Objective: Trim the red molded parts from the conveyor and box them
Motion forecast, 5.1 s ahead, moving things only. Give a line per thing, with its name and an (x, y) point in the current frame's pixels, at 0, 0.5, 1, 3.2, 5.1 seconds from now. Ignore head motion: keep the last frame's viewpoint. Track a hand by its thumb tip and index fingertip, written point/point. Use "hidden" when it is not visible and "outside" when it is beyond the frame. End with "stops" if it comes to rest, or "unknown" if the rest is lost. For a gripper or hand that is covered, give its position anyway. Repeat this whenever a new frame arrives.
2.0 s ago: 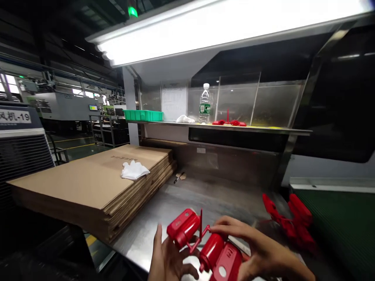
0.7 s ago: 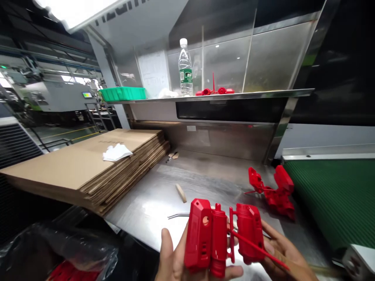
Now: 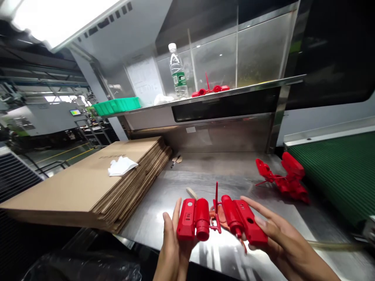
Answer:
red molded plastic housing: (194, 219) (197, 228) (190, 229) (201, 244) (203, 246)
red molded plastic housing: (243, 221) (240, 223) (238, 226) (296, 260) (316, 264)
thin red plastic sprue: (216, 215) (214, 214) (214, 227) (220, 239) (223, 238)
left hand: (164, 210)/(183, 200) (177, 235)/(193, 226) (184, 213)/(197, 226) (206, 228)/(209, 229) (200, 227)/(205, 219)
right hand: (257, 215)/(246, 199) (251, 208)/(233, 223) (250, 214)/(256, 241) (296, 243)/(291, 225) (218, 264)/(213, 246)

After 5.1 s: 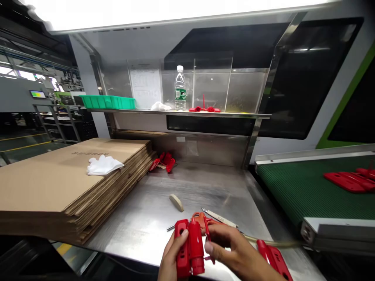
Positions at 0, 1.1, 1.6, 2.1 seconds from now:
red molded plastic housing: (189, 247) hidden hidden outside
slim metal trimming knife: (220, 218) (220, 218) (220, 218) (213, 205)

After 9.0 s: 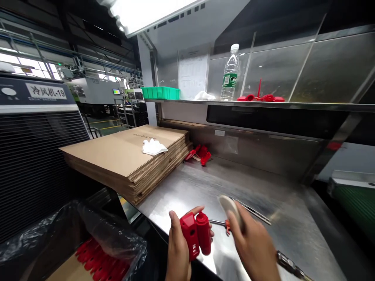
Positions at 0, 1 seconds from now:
red molded plastic housing: (196, 233) (163, 223)
beige half-round scraper: (231, 212) (193, 207)
orange air blow gun: (229, 226) (250, 218)
left hand: (174, 210)/(197, 206) (148, 212)/(160, 204)
right hand: (227, 214)/(226, 201) (251, 236)/(248, 210)

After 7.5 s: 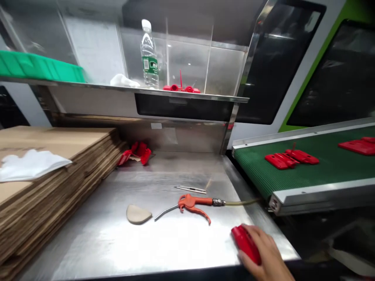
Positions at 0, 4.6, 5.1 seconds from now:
red molded plastic housing: (246, 244) outside (151, 273)
slim metal trimming knife: (191, 189) hidden (207, 204)

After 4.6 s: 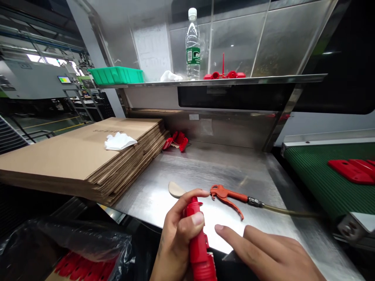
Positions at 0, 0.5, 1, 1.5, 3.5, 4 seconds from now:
red molded plastic housing: (199, 242) (188, 232) (181, 226) (166, 227) hidden (152, 217)
slim metal trimming knife: hidden (241, 195) (214, 180) (211, 182) stops

